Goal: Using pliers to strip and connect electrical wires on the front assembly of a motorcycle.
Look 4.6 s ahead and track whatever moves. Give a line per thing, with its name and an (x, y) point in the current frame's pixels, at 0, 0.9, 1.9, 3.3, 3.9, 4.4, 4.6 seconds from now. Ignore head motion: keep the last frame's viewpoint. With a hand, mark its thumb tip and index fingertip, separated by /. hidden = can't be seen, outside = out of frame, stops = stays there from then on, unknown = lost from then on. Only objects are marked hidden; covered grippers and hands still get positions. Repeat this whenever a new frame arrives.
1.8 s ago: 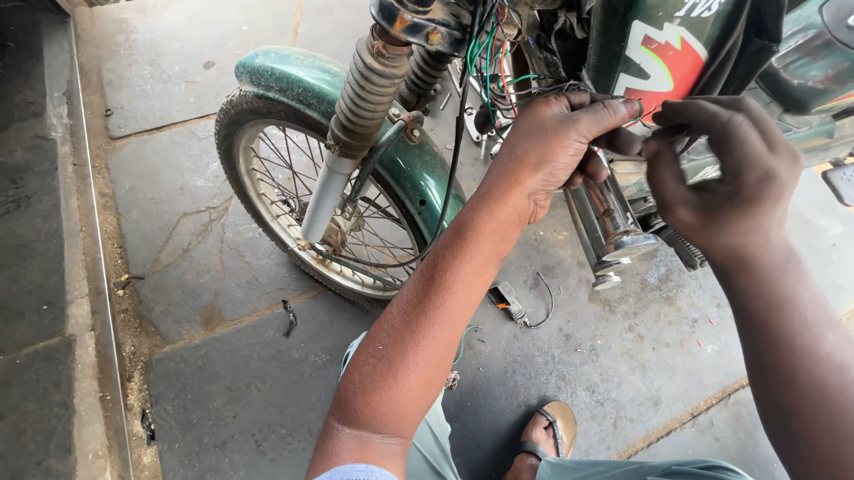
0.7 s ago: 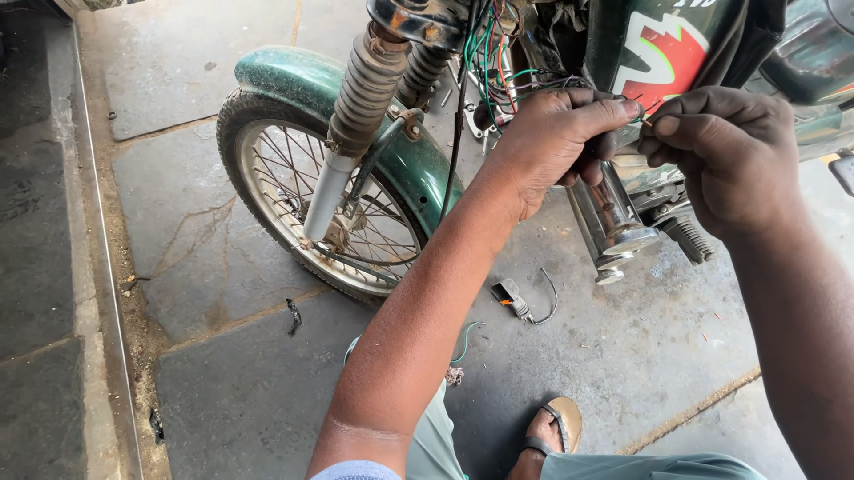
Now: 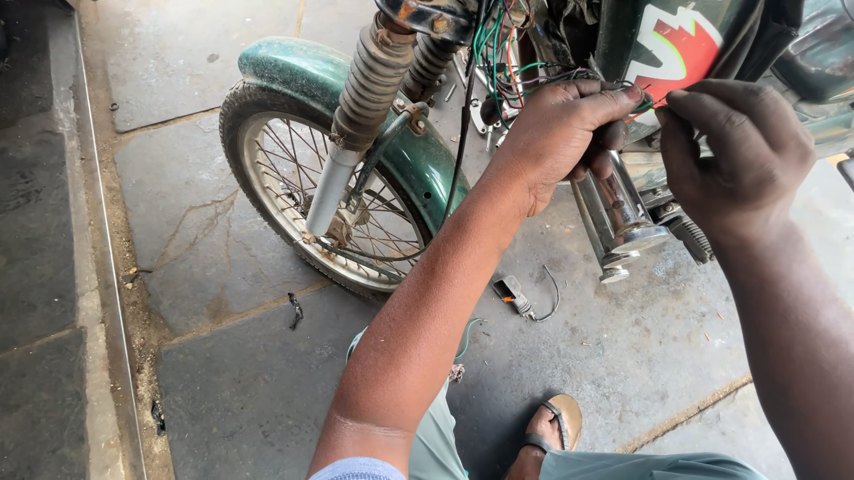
bunch of thin electrical wires: (645, 101) (649, 106) (647, 100) (653, 117) (664, 132) (672, 116) (677, 108)
left hand: (637, 91)/(623, 122) (642, 95)/(635, 112) (631, 99)/(644, 78) (658, 118)/(661, 86) (659, 131)/(665, 97) (627, 226)/(625, 211) (622, 301)/(621, 289)
right hand: (678, 107)/(683, 104) (686, 122)/(681, 120) (685, 119)/(668, 118) (679, 131)/(679, 120) (694, 141)/(682, 141) (755, 290)/(744, 297) (579, 308)/(573, 313)

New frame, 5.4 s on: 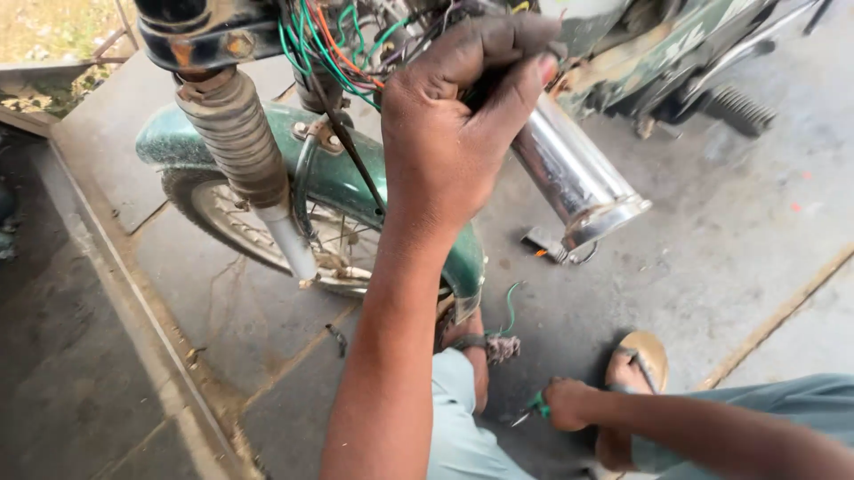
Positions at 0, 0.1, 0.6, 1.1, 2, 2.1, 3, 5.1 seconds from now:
green-handled needle-nose pliers: (536, 404) (564, 378) (650, 414) outside (686, 61) (681, 45) (674, 122) hidden
bunch of thin electrical wires: (544, 51) (541, 52) (534, 67) (532, 73) (555, 78) (551, 77) (535, 57) (543, 72)
left hand: (545, 60)/(546, 46) (541, 62)/(544, 42) (539, 73)/(540, 40) (534, 76)/(535, 49) (542, 87)/(547, 55) (542, 86)/(549, 56) (537, 62)/(521, 30) (536, 91)/(524, 86)
right hand: (562, 419)/(556, 408) (592, 397)/(576, 381) (669, 340)/(642, 344) (660, 405)/(654, 459) (711, 87)/(716, 32) (715, 87)/(707, 45) (681, 182)/(672, 136) unknown

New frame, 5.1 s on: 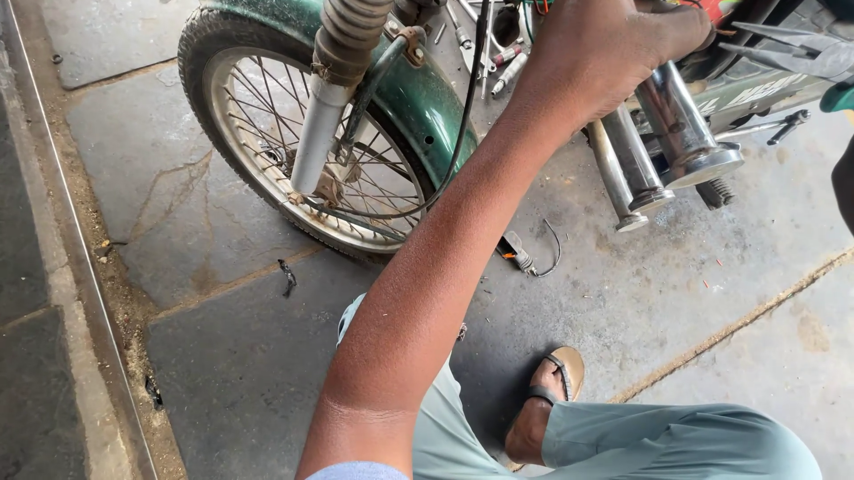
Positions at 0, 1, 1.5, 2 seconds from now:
left hand: (697, 29)/(673, 28) (699, 15)/(689, 28) (702, 10)/(686, 26) (696, 21)/(671, 34)

